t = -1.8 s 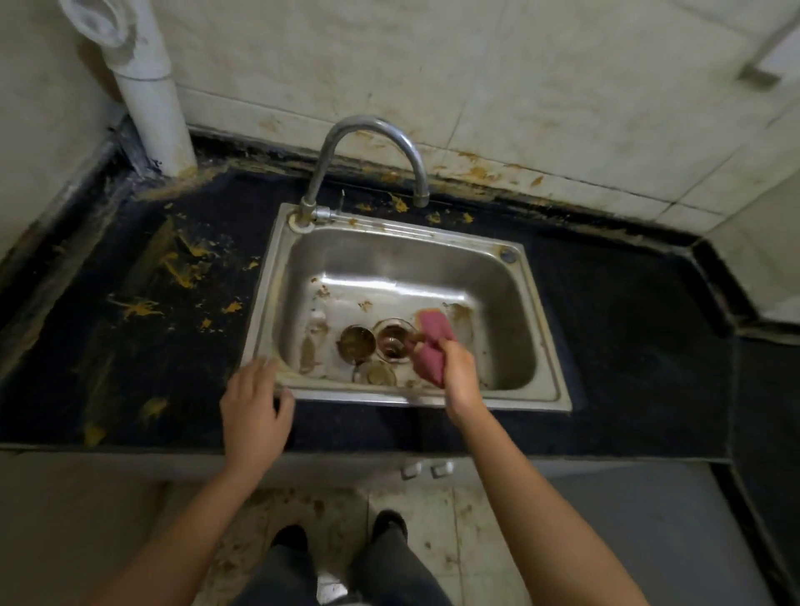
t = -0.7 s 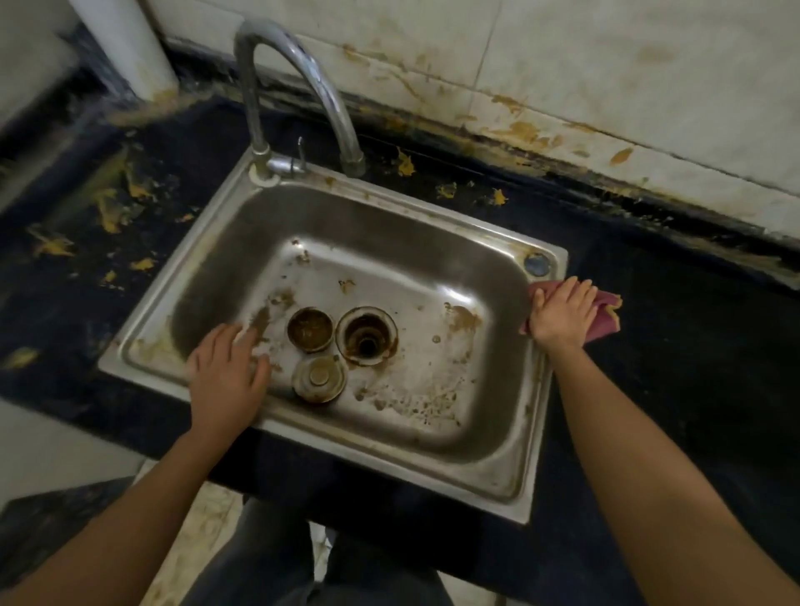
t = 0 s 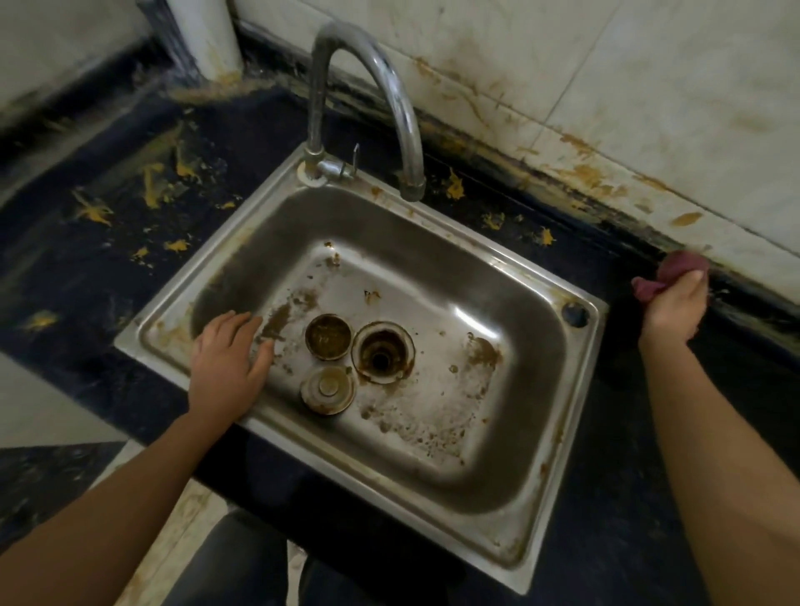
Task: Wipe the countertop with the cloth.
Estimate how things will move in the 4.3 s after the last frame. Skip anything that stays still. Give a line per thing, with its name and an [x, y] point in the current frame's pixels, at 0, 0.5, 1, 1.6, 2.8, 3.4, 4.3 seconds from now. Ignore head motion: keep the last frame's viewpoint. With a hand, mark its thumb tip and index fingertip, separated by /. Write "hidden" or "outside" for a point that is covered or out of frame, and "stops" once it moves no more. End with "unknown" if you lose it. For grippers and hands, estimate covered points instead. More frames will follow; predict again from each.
pink cleaning cloth: [671, 274] [568, 245] [485, 194] [518, 178] [407, 163] [569, 254] [383, 327]
left hand: [272, 338]/[255, 322] [244, 329]/[228, 320] [251, 320]/[234, 323] [249, 330]/[235, 326] [250, 317]/[236, 328] [249, 332]/[234, 325] [72, 307]/[78, 291]
right hand: [683, 267]/[673, 272] [544, 230]/[574, 227] [446, 191]/[482, 177] [522, 178]/[541, 164] [387, 180]/[393, 162] [552, 277]/[553, 246] [384, 308]/[400, 313]

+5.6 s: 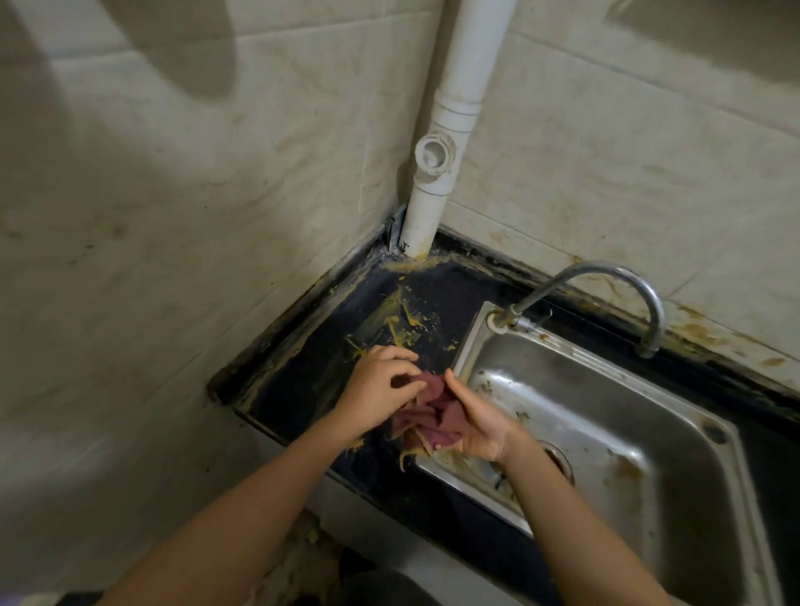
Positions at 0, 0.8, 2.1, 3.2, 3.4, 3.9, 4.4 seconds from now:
pink cleaning cloth: [430, 417] [451, 451] [464, 281] [389, 456] [384, 472] [374, 483] [437, 374]
left hand: [420, 379]/[417, 375] [456, 455]/[454, 445] [311, 370]/[297, 387] [286, 425]/[276, 392] stops
right hand: [435, 373]/[402, 398] [459, 425]/[441, 445] [447, 289]/[457, 275] [361, 474]/[370, 460] [357, 503]/[358, 487] [353, 496]/[350, 477] [458, 360]/[440, 365]

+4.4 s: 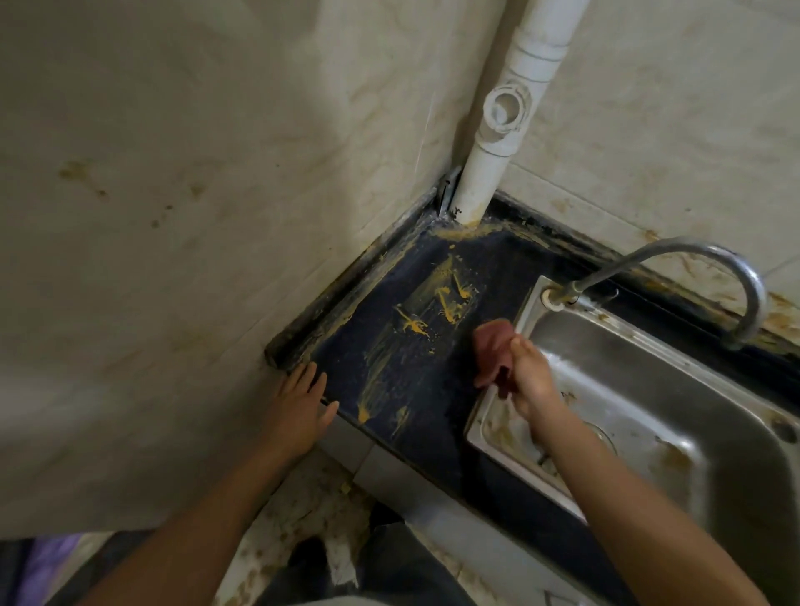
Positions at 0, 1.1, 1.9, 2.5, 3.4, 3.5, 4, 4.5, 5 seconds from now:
pink cleaning cloth: [494, 352] [475, 287] [475, 288] [375, 430] [492, 248] [474, 238] [393, 297] [334, 383] [349, 380]
left hand: [338, 393]/[324, 361] [345, 385]/[313, 381] [331, 392]/[317, 362] [325, 389]/[317, 362] [348, 390]/[318, 361] [354, 387]/[320, 363] [329, 389]/[318, 362] [299, 393]/[293, 363] [287, 397]/[281, 383]
right hand: [517, 340]/[497, 343] [463, 307]/[463, 296] [464, 302]/[466, 290] [379, 469]/[360, 474] [475, 249]/[485, 241] [455, 244]/[464, 234] [380, 314]/[375, 300] [336, 426]/[328, 415] [364, 357]/[351, 345]

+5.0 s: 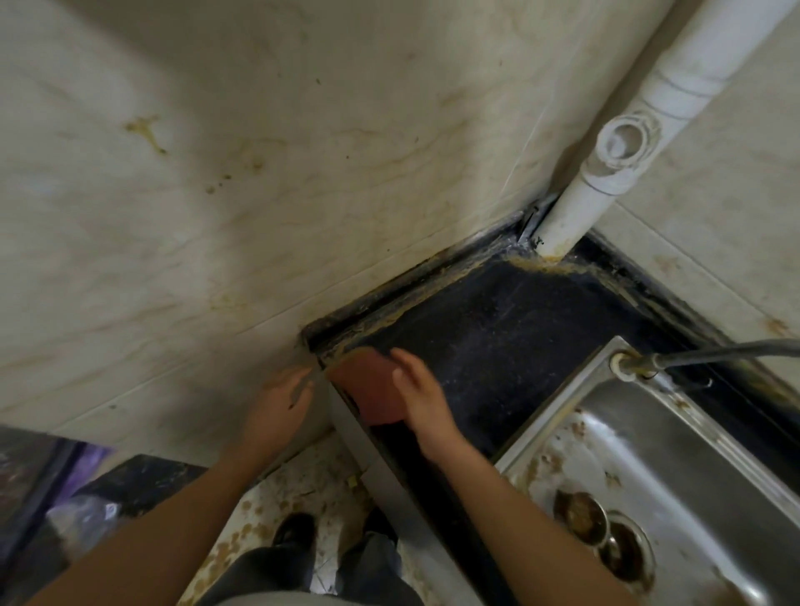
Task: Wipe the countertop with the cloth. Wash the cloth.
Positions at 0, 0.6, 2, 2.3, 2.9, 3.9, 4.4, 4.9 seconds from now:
pink cleaning cloth: [370, 385] [428, 356] [376, 394] [407, 447] [501, 583] outside outside outside
left hand: [309, 383]/[309, 367] [317, 401]/[319, 382] [321, 393]/[325, 358] [358, 410]/[368, 374] [403, 484]/[424, 445] outside outside/[534, 592] outside
right hand: [391, 367]/[382, 351] [427, 385]/[436, 371] [331, 436]/[348, 391] [364, 489]/[386, 461] [485, 600]/[490, 582] outside outside outside

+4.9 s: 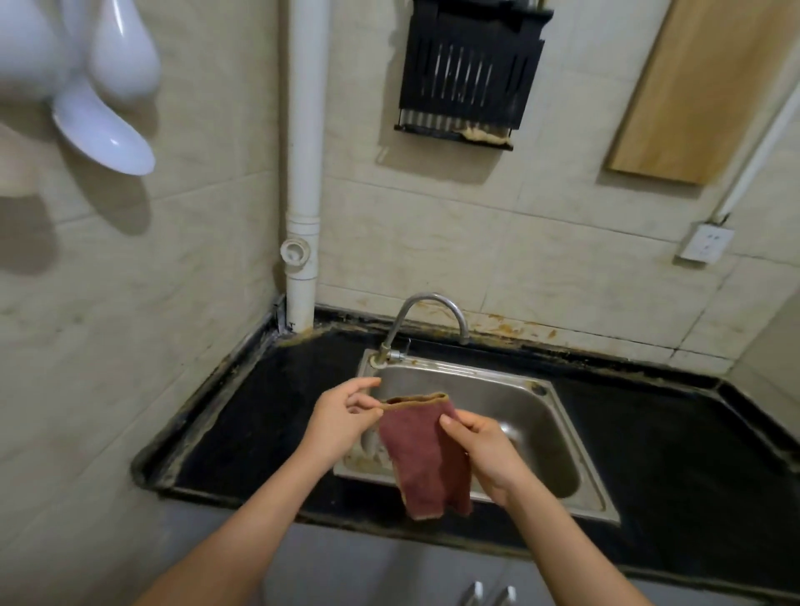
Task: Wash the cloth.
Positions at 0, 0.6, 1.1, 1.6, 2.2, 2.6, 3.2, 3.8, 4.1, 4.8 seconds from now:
pink cleaning cloth: [425, 455] [390, 462] [423, 396] [459, 384] [459, 395] [456, 384] [441, 379] [459, 378] [474, 380] [466, 376]
left hand: [380, 408]/[380, 377] [402, 361]/[430, 342] [415, 343]/[421, 337] [414, 365]/[412, 359] [416, 345]/[412, 336] [417, 354]/[416, 344] [427, 367]/[436, 354] [467, 367]/[464, 364] [478, 368]/[469, 372] [474, 359]/[469, 357]
right hand: [435, 419]/[421, 414] [391, 419]/[390, 417] [471, 414]/[480, 417] [480, 369]/[484, 369] [466, 381]/[471, 378] [455, 369]/[459, 366] [447, 367]/[444, 367] [470, 364]/[469, 359] [487, 363]/[486, 357] [484, 364]/[483, 362]

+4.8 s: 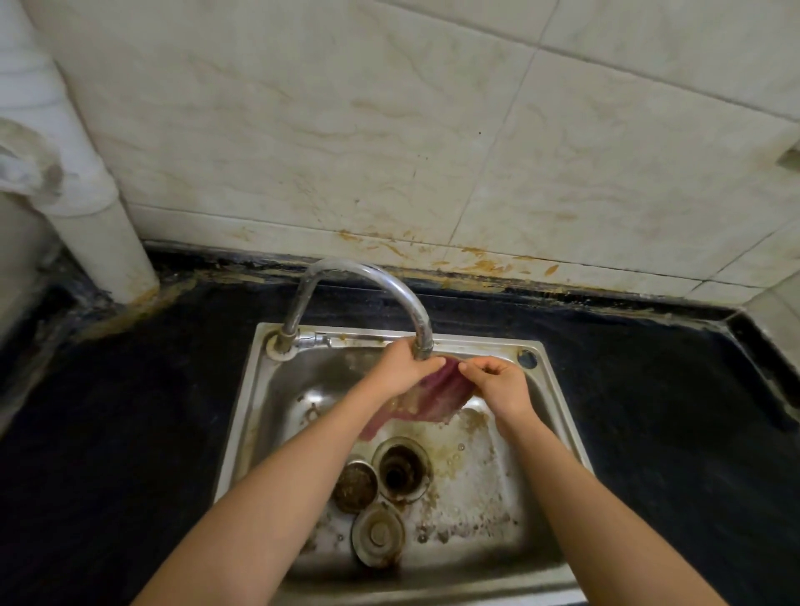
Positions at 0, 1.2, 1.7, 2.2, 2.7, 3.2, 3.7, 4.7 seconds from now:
pink cleaning cloth: [428, 395] [357, 398] [399, 403] [466, 400] [460, 398] [373, 400] [356, 395] [391, 404]
left hand: [442, 359]/[434, 363] [339, 361]/[341, 368] [373, 412]/[368, 415] [436, 366]/[428, 371] [421, 356]/[429, 358] [329, 367]/[340, 364] [304, 365]/[311, 359] [416, 363]/[411, 368]
right hand: [458, 365]/[457, 369] [387, 360]/[391, 356] [439, 360]/[440, 355] [521, 381]/[525, 378] [513, 389]/[515, 386] [430, 371]/[431, 369] [412, 364]/[417, 356] [429, 368]/[429, 355]

